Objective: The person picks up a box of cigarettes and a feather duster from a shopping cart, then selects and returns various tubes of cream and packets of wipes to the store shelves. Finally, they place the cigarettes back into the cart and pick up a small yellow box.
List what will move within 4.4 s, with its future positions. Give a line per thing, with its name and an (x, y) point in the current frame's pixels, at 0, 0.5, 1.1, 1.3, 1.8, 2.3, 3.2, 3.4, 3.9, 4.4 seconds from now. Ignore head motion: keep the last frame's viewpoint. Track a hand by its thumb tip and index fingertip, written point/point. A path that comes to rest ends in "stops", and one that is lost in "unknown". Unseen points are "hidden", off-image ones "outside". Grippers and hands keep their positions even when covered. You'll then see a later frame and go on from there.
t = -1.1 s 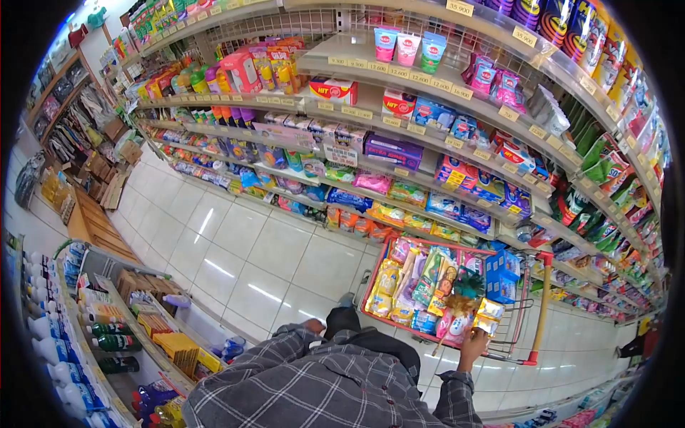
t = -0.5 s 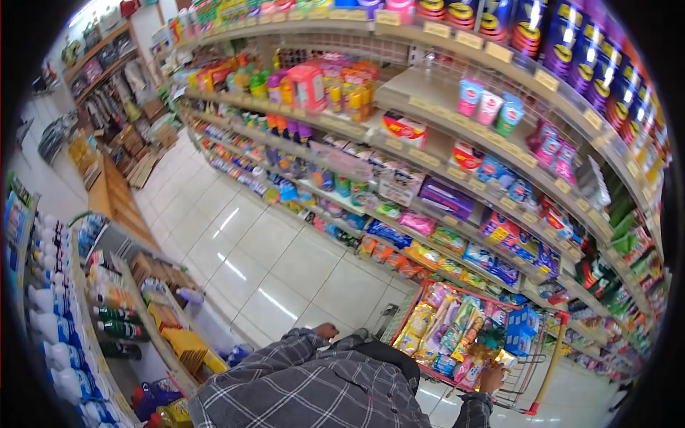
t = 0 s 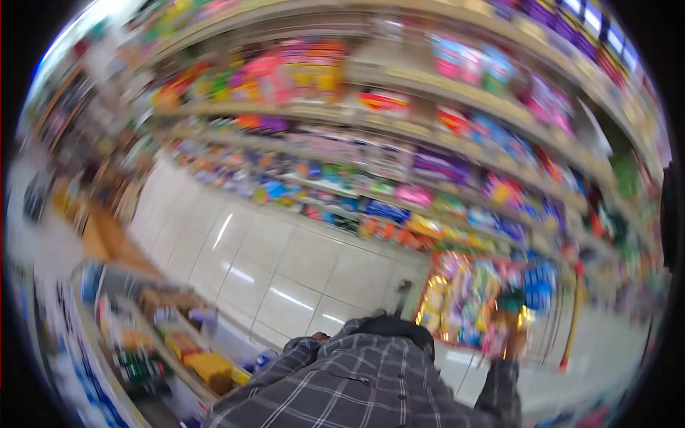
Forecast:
yellow and white box: (530, 319) (530, 319) (530, 319) (530, 319) (533, 318) (534, 323) (476, 323) (461, 318) (446, 293) (433, 292)
green and brown feather duster: (507, 308) (507, 308) (507, 308) (507, 308) (507, 308) (507, 308) (508, 310) (505, 308) (433, 311) (439, 322)
left hand: (333, 343)/(331, 339) (362, 307)/(363, 304) (474, 318)/(478, 311) (455, 333)/(459, 325) (439, 348)/(441, 341) (509, 324)/(502, 322) (479, 311)/(484, 313) (458, 307)/(467, 307) (434, 289)/(447, 292) (427, 284)/(441, 290)
right hand: (513, 323)/(516, 324) (507, 338)/(511, 338) (519, 321)/(543, 319) (519, 320)/(544, 317) (525, 320)/(544, 317) (526, 329)/(545, 315) (497, 333)/(511, 326) (496, 334)/(510, 324) (466, 342)/(471, 328) (455, 353)/(460, 341)

